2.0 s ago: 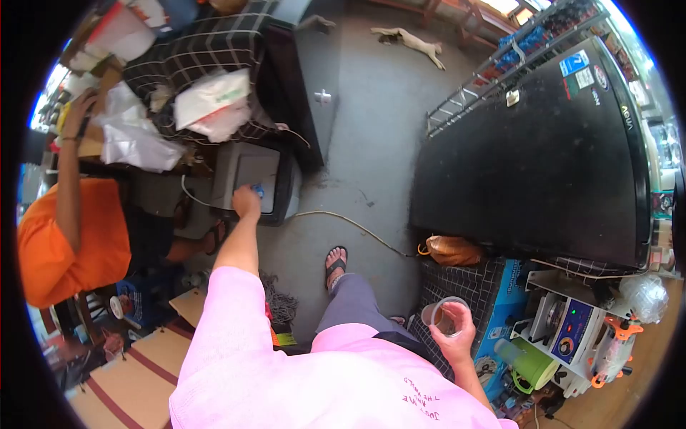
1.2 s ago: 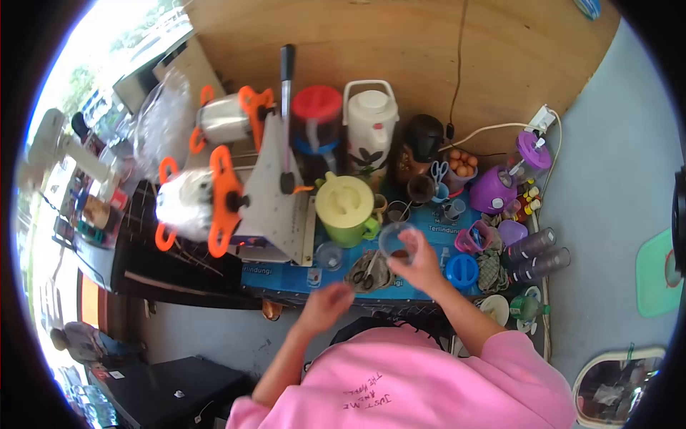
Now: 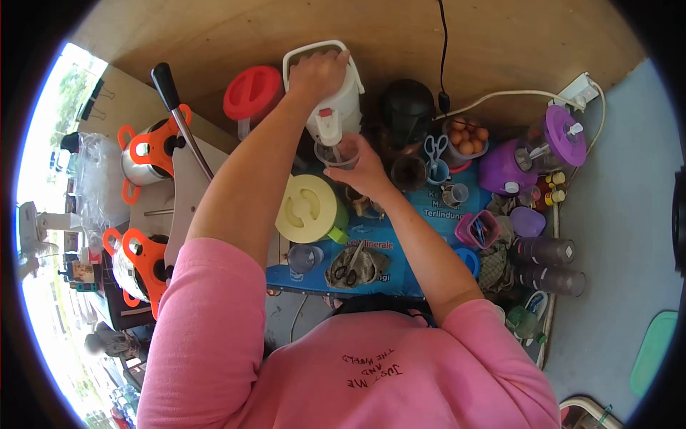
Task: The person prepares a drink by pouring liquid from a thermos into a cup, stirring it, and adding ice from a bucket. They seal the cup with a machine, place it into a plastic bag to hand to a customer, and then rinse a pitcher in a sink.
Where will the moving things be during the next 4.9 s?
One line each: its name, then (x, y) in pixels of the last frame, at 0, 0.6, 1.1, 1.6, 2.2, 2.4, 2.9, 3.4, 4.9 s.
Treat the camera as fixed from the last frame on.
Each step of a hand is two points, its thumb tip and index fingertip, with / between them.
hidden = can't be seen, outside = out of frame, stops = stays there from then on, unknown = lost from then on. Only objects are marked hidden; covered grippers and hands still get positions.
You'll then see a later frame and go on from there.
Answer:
clear plastic cup with brown drink: (338, 153) (339, 153) (343, 157) (340, 159) (420, 223) (430, 240) (403, 236) (393, 236) (416, 201)
metal spoon: hidden hidden hidden hidden hidden hidden (386, 254) hidden (413, 207)
left hand: (352, 52)/(339, 57) (354, 44)/(332, 53) (351, 42)/(327, 61) (342, 34)/(329, 44) (361, 203)/(360, 190) (361, 203)/(357, 196) (343, 250)/(332, 251) (392, 228)/(380, 224) (408, 191)/(404, 187)
right hand: (327, 171)/(341, 136) (330, 171)/(341, 136) (335, 175)/(345, 140) (329, 177)/(342, 142) (407, 241)/(425, 204) (417, 256)/(438, 222) (387, 253)/(411, 213) (364, 248)/(375, 208) (390, 217)/(404, 171)

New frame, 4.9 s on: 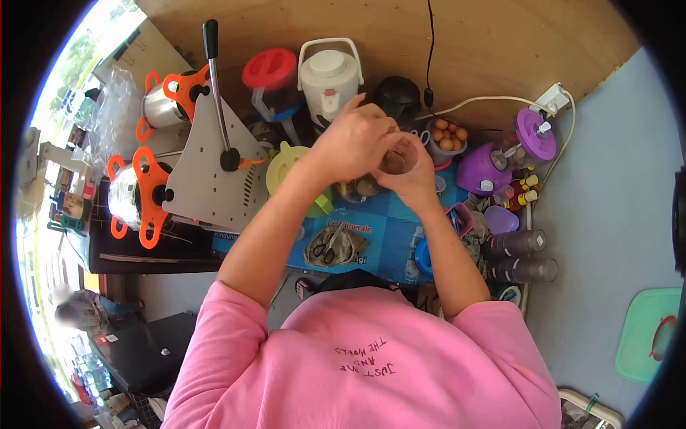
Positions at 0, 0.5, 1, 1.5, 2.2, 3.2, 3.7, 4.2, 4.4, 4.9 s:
clear plastic cup with brown drink: (398, 159) (394, 163) (389, 167) (383, 167) (381, 166) (405, 200) (397, 372) outside outside outside
metal spoon: (394, 152) (389, 161) hidden hidden hidden (314, 149) hidden hidden hidden hidden
left hand: (392, 138)/(389, 137) (392, 148)/(391, 146) (393, 145)/(393, 144) (385, 145)/(384, 144) (376, 148)/(372, 148) (322, 142)/(322, 143) (355, 166)/(361, 155) (407, 424)/(421, 422) outside outside
right hand: (374, 170)/(390, 134) (370, 174)/(386, 141) (363, 178)/(378, 144) (361, 177)/(377, 144) (361, 176)/(376, 141) (390, 207)/(411, 183) (378, 370)/(411, 363) outside outside outside

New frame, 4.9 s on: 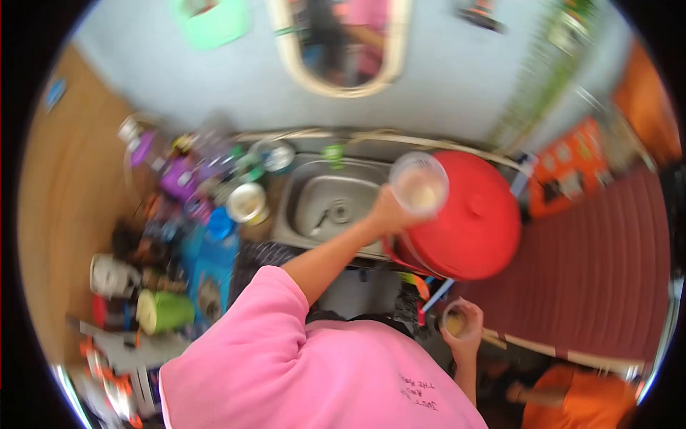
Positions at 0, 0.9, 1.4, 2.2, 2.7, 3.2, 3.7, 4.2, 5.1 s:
clear plastic cup with brown drink: (459, 321) (300, 264) (394, 338) (433, 426) (442, 387) (426, 371) (402, 377) (422, 365) (470, 365)
stack of clear plastic cups: (418, 186) (186, 258) hidden hidden hidden hidden hidden hidden hidden
red ice bucket lid: (467, 214) (467, 214) (467, 214) (485, 232) (490, 243) (474, 307) (481, 308) stops
orange ice scoop: hidden hidden hidden hidden hidden (468, 232) (451, 232) (440, 206) (453, 239)
left hand: (431, 210)/(422, 176) (204, 253)/(191, 256) (383, 227)/(386, 221) (492, 212)/(503, 208) (480, 250)/(484, 254) (483, 279)/(479, 276) (443, 215)/(452, 212) (439, 190)/(440, 189) (437, 219)/(439, 222)
right hand: (439, 328)/(463, 302) (285, 276)/(305, 244) (374, 341)/(410, 323) (423, 418)/(449, 423) (431, 378)/(459, 383) (416, 358)/(445, 370) (396, 363)/(420, 382) (413, 352)/(439, 369) (439, 351)/(496, 362)

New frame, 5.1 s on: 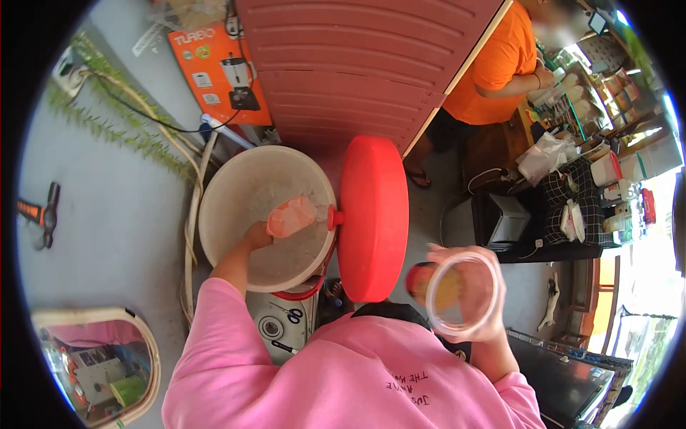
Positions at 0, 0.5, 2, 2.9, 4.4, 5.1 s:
clear plastic cup with brown drink: (454, 291) (275, 258) (249, 223) (253, 213) (256, 210) (261, 197)
orange ice scoop: (290, 217) (230, 201) (214, 219) (206, 214) (191, 208) (237, 218)
left hand: (269, 237)/(273, 234) (202, 241)/(205, 234) (175, 242)/(178, 244) (172, 234)/(170, 240) (158, 233)/(163, 237) (211, 235)/(213, 225)
right hand: (431, 330)/(456, 249) (268, 280)/(275, 231) (233, 236)/(246, 199) (239, 235)/(251, 191) (239, 227)/(253, 189) (245, 216)/(262, 169)

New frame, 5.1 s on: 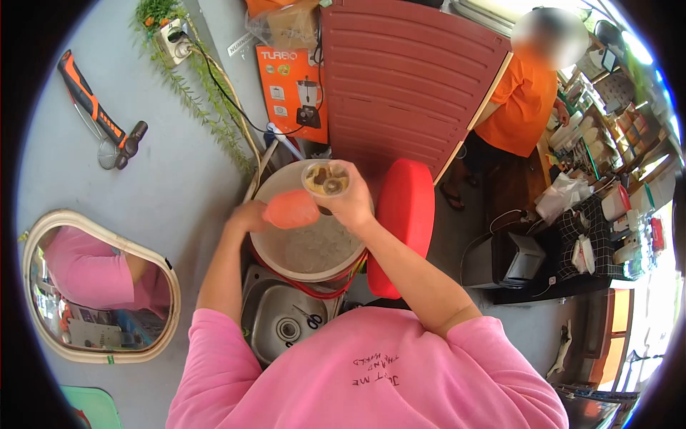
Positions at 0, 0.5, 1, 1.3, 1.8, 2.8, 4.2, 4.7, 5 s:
clear plastic cup with brown drink: (326, 182) (442, 155) (503, 178) (484, 174) (456, 169) (395, 307) outside outside outside
red ice bucket lid: (403, 223) (404, 229) (386, 221) (307, 184) (336, 217) (381, 238) hidden hidden hidden
orange ice scoop: (289, 209) (320, 239) (320, 239) hidden hidden hidden hidden hidden hidden
left hand: (262, 221)/(265, 214) (372, 208)/(367, 211) (369, 207)/(364, 207) (311, 198)/(309, 195) (309, 210)/(300, 202) (434, 309)/(380, 327) outside outside outside
right hand: (311, 194)/(330, 163) (425, 160)/(439, 127) (486, 182)/(504, 157) (467, 181)/(483, 156) (445, 188)/(450, 153) (406, 326)/(372, 298) outside stops

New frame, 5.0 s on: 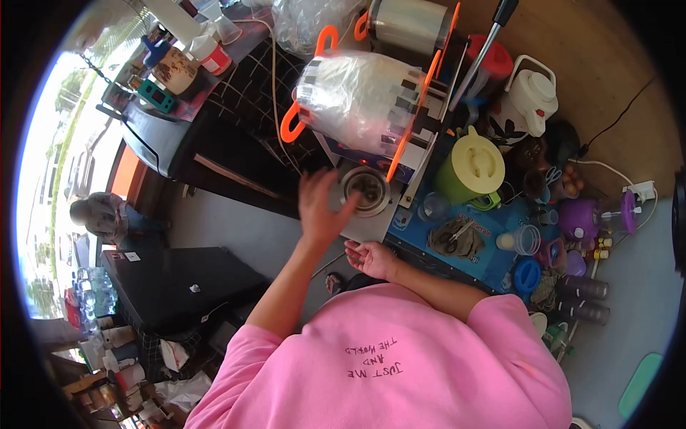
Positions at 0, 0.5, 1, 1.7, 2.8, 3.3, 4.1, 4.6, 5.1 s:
cup sealer lever with black grip: (485, 48) (485, 48) (485, 48) (512, 30) (448, 184) (487, 38) (493, 40) stops
cup sealer sliding metal tray: (363, 206) (379, 180) hidden hidden hidden hidden hidden (371, 204) (361, 211)
sealing film roll with orange holders: (357, 102) (357, 102) (339, 102) (344, 93) (344, 93) (346, 91) (364, 99) stops
left hand: (355, 193)/(338, 168) (448, 119)/(430, 100) (395, 164)/(402, 121) (427, 130)/(402, 78) (426, 99)/(407, 77) (419, 94)/(410, 72) (383, 163)/(403, 162) (366, 206)/(356, 187) (373, 207)/(362, 186)
right hand: (357, 246)/(350, 239) (378, 187)/(376, 176) (451, 250)/(411, 220) outside (417, 227)/(438, 247) outside (375, 182)/(371, 177) (355, 236)/(351, 228) (352, 255)/(345, 245)

